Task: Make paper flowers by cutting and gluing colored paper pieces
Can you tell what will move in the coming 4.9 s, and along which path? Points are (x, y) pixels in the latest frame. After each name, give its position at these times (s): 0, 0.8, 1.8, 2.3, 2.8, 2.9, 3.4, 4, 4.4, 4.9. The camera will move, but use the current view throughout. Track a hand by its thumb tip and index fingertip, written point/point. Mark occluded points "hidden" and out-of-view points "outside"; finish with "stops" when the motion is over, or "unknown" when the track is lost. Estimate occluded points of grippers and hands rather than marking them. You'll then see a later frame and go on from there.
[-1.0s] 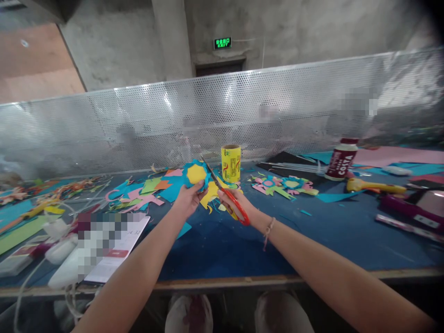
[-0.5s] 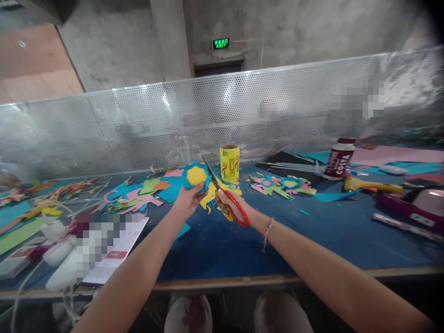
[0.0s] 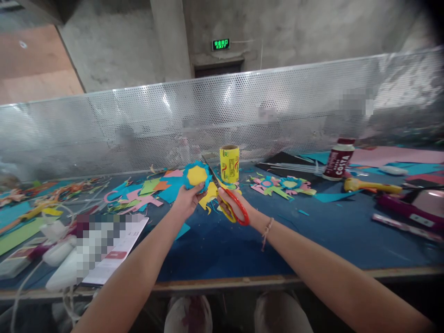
left hand: (205, 183)/(202, 181) (202, 182)/(196, 176) (201, 182)/(198, 176) (203, 184)/(200, 177) (198, 182)/(195, 178) stops
right hand: (218, 188)/(221, 203) (218, 190)/(225, 202) (217, 195)/(227, 201) (219, 192)/(226, 202) (217, 197)/(230, 201) (217, 196)/(230, 201) (219, 192)/(228, 202) (217, 189)/(226, 201) (221, 191)/(228, 202) (219, 193)/(231, 201)

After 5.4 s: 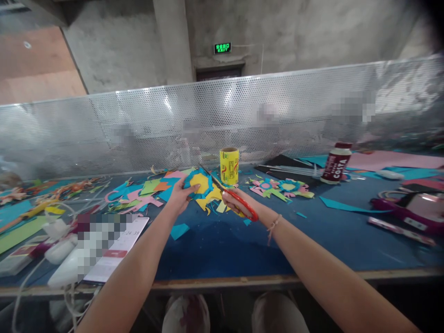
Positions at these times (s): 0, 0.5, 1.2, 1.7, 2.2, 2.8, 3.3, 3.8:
blue paper flower with yellow center: (199, 183) (200, 184) (201, 187) (197, 183) (204, 187) (215, 197) (214, 199) (212, 202)
scissors with red and yellow handles: (228, 194) (229, 195) (229, 198) (231, 197) (232, 210) stops

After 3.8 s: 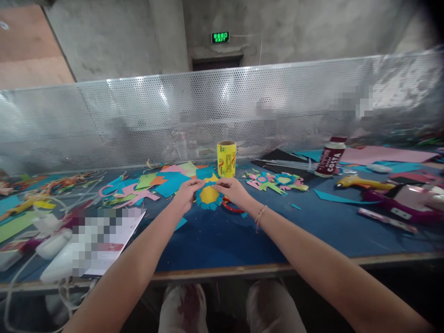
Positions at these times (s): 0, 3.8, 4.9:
blue paper flower with yellow center: (209, 195) (205, 186) (208, 184)
right hand: (213, 187)/(215, 191) (219, 187)/(217, 181) (230, 173)/(228, 178)

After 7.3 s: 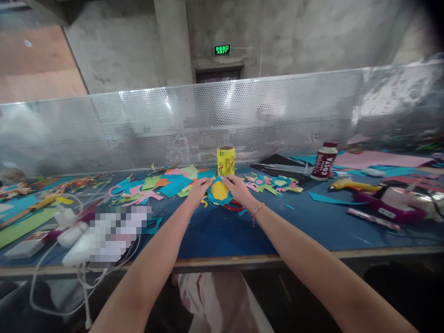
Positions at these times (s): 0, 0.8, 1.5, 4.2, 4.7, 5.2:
blue paper flower with yellow center: (220, 191) (222, 188) (213, 178) (214, 175) stops
left hand: (215, 178)/(214, 185) (218, 180)/(214, 188) (209, 174)/(202, 183) unknown

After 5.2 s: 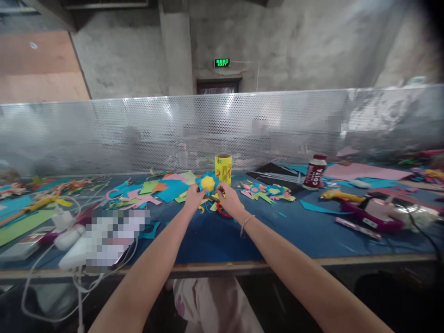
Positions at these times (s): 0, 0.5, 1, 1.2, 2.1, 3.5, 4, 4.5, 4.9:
blue paper flower with yellow center: (209, 182) (207, 182) (212, 184) (210, 188) (209, 192) (217, 198) (232, 185) (212, 208) (212, 208)
right hand: (219, 191)/(216, 191) (223, 191)/(222, 189) (213, 193)/(215, 193) (212, 196)/(216, 197) (214, 191)/(217, 193) (219, 185)/(223, 192) (231, 179)/(230, 185) (220, 199)/(220, 203) (231, 191)/(229, 194)

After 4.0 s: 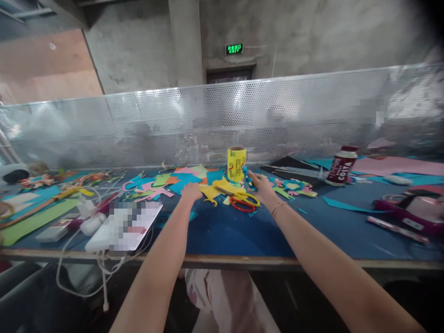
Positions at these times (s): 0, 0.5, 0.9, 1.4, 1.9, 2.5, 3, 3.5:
blue paper flower with yellow center: (248, 179) (228, 203) stops
light green paper sheet: (199, 172) (199, 172) (199, 172) (192, 169) (217, 189) (215, 187) (231, 178) (225, 188)
right hand: (246, 173)/(245, 179) (233, 193)/(233, 197) (246, 185)/(243, 188) (241, 185)/(239, 186) (235, 181)/(227, 181) (233, 190)/(235, 188) (240, 177)/(240, 180) (236, 186)/(230, 181)

